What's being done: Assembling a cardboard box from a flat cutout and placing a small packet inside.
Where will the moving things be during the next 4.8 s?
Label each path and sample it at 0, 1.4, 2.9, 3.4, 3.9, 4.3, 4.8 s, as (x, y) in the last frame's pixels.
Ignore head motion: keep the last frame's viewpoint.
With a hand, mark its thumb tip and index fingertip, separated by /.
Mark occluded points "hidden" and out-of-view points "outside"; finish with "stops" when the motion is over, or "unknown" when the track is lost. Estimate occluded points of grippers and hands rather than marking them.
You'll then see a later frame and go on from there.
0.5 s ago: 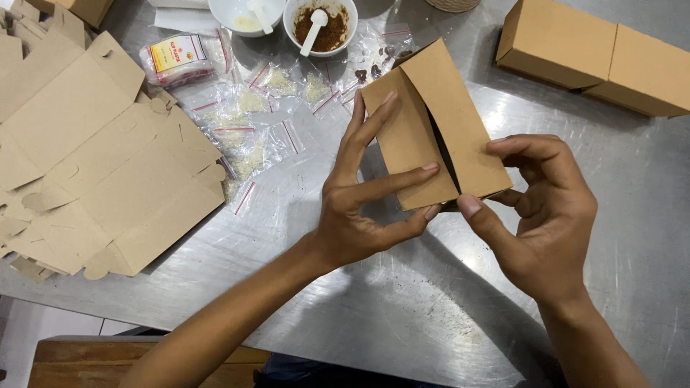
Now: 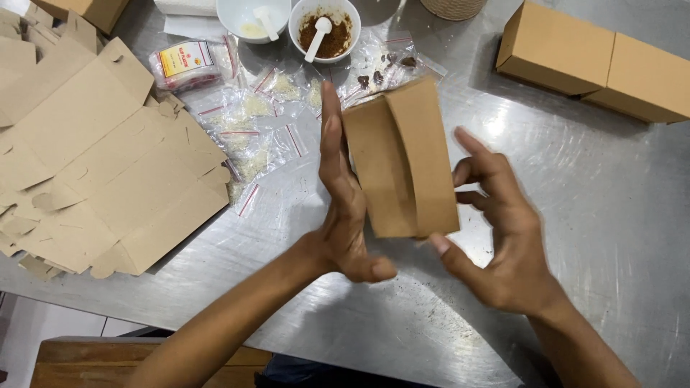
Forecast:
folded brown cardboard box: (401, 160) (428, 170) outside outside (685, 82) hidden hidden
flat cardboard box cutout: (146, 196) (146, 196) (146, 196) (146, 196) (146, 196) (146, 196) (114, 208)
left hand: (389, 270)/(326, 125) (412, 216)/(327, 115) (456, 234)/(459, 171) (451, 238)/(450, 173) (388, 218)/(383, 178) (262, 222)/(225, 179) (245, 221)/(206, 183)
right hand: (435, 235)/(463, 133) (439, 236)/(453, 142) outside outside (605, 176)/(642, 107) (362, 215)/(353, 186) (230, 132)/(233, 125)

